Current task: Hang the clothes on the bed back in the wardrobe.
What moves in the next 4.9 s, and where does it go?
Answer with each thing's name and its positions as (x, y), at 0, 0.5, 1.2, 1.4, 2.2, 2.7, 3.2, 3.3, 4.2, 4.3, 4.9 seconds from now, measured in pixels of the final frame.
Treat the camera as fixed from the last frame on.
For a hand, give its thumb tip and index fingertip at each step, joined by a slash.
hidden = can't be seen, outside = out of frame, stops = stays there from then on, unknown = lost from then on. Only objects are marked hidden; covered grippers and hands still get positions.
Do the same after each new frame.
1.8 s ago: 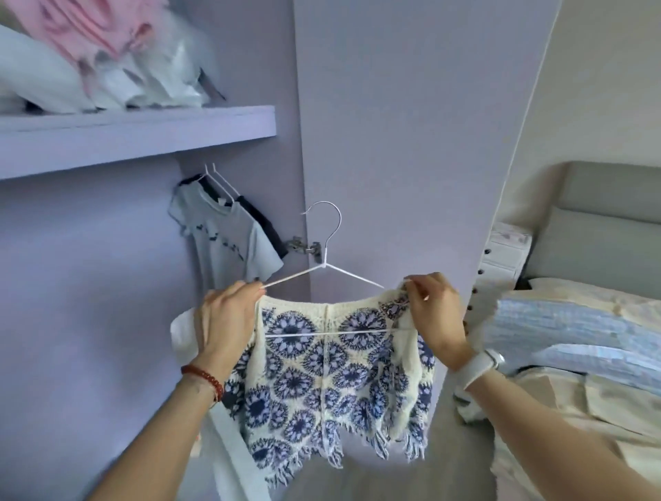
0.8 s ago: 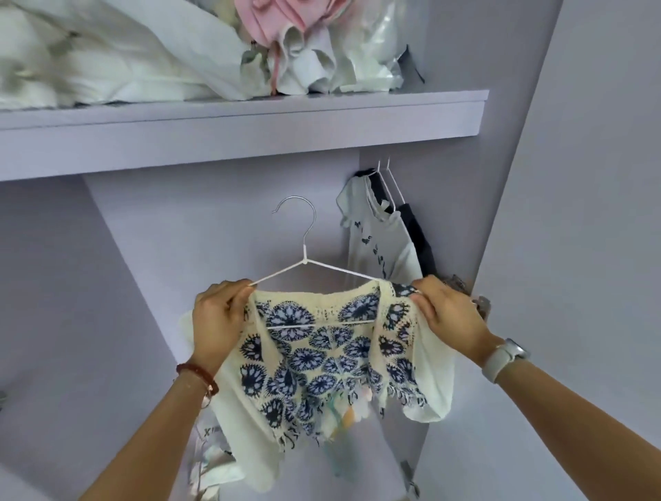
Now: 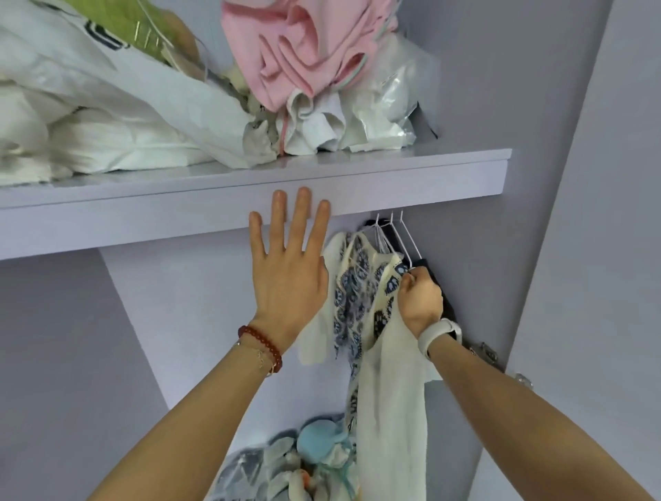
cream cardigan with blue flower pattern on hanger: (374, 315) (319, 352) stops
left hand: (311, 255)/(315, 201) (339, 324)/(338, 285) outside unknown
right hand: (410, 273)/(410, 278) (413, 327)/(417, 303) unknown

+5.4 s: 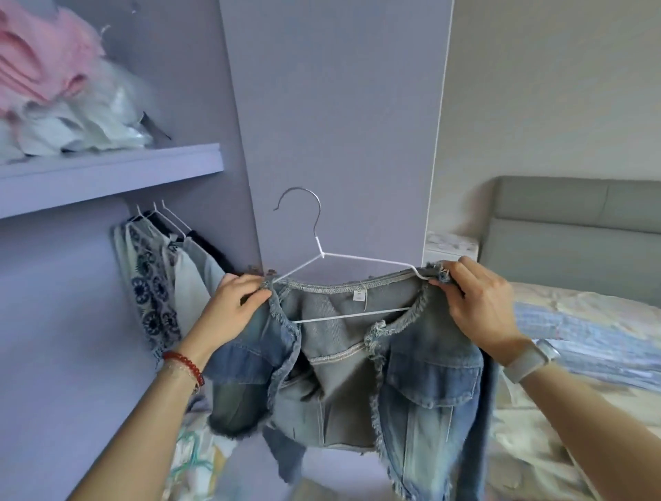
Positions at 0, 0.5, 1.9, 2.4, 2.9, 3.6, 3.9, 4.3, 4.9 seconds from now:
frayed denim jacket on hanger: (346, 367) (236, 370) (93, 404) (39, 409) (38, 435) (59, 423) (52, 430) (73, 409) (144, 288)
left hand: (267, 291)/(271, 294) (131, 294)/(137, 300) outside outside outside outside outside outside (49, 236)/(25, 194)
right hand: (437, 272)/(441, 267) (315, 275)/(303, 274) (155, 285)/(160, 295) (145, 303)/(140, 291) (130, 316)/(133, 322) (155, 286)/(145, 286) (154, 288)/(143, 278) (144, 311)/(145, 307) (170, 245)/(170, 246)

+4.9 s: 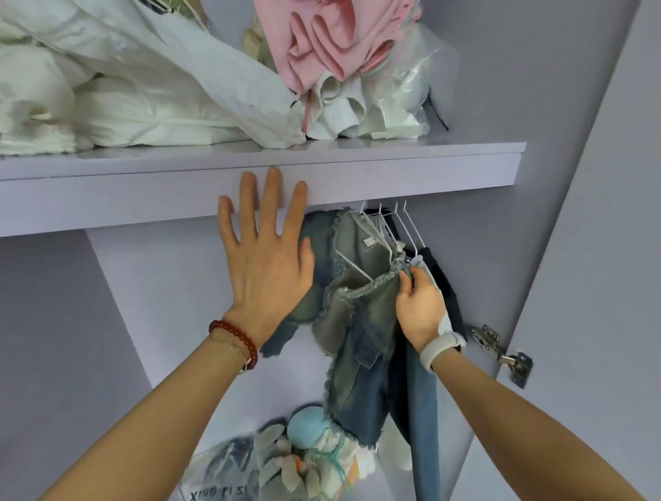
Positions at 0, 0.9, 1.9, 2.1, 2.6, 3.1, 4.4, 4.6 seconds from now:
frayed denim jacket on hanger: (362, 315) (411, 370) stops
orange plaid shirt on hanger: hidden hidden hidden hidden hidden hidden outside (361, 479)
left hand: (300, 236)/(295, 184) (359, 345)/(350, 303) unknown
right hand: (406, 270)/(404, 268) (431, 345)/(431, 318) unknown

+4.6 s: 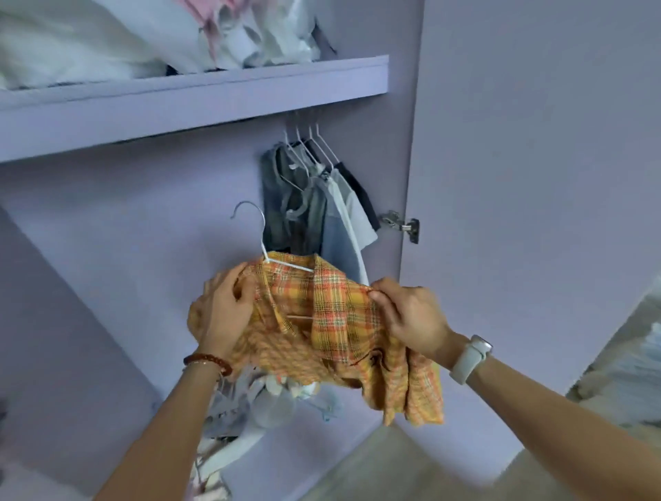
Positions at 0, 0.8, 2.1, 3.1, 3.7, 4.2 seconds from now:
orange plaid shirt on hanger: (315, 325) (279, 241) (311, 236) stops
left hand: (247, 276)/(246, 264) (224, 147)/(205, 103) (428, 330)/(423, 308) outside unknown
right hand: (372, 287)/(370, 291) (294, 167)/(293, 175) (505, 362)/(511, 341) unknown

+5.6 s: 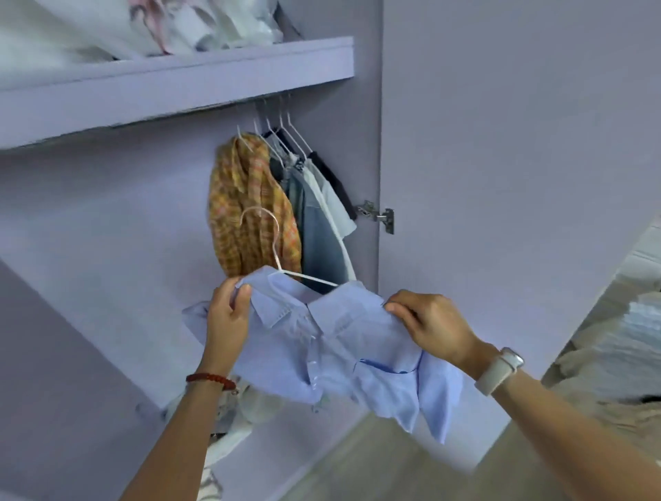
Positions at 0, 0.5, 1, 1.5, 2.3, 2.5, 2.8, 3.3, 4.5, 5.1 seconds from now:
lavender-blue collared shirt on hanger: (330, 346) (243, 310) (233, 240) (317, 339) stops
left hand: (245, 286)/(251, 286) (162, 197)/(142, 167) (156, 152)/(131, 100) (172, 170)/(145, 124) (503, 410)/(506, 380) outside outside outside outside (487, 400)/(480, 406)
right hand: (388, 301)/(386, 307) (263, 212)/(267, 222) (246, 169)/(249, 178) (255, 193)/(256, 176) outside outside unknown

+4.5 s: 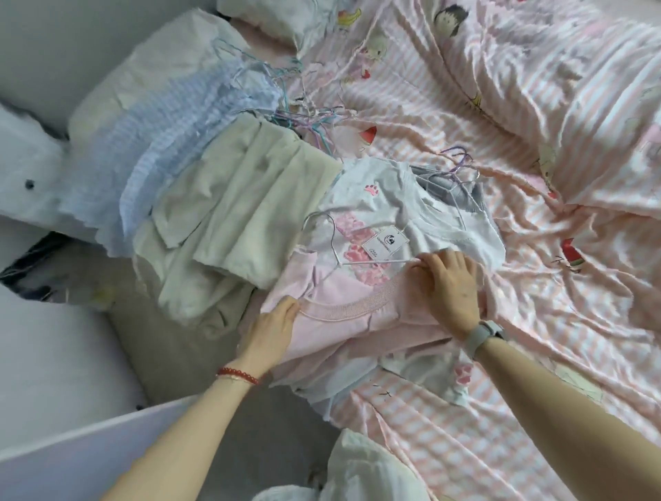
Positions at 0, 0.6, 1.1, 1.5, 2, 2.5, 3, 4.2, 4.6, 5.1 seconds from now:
pink lettered T-shirt on hanger: (356, 320) outside outside outside hidden hidden hidden hidden hidden hidden
white T-shirt with pink print and tag on hanger: (387, 222) (387, 222) (387, 222) (387, 222) (387, 222) (387, 222) (387, 222) (387, 222) (364, 292) (359, 316)
left hand: (295, 303)/(296, 305) outside outside unknown
right hand: (418, 266)/(421, 264) outside/(22, 489) outside unknown

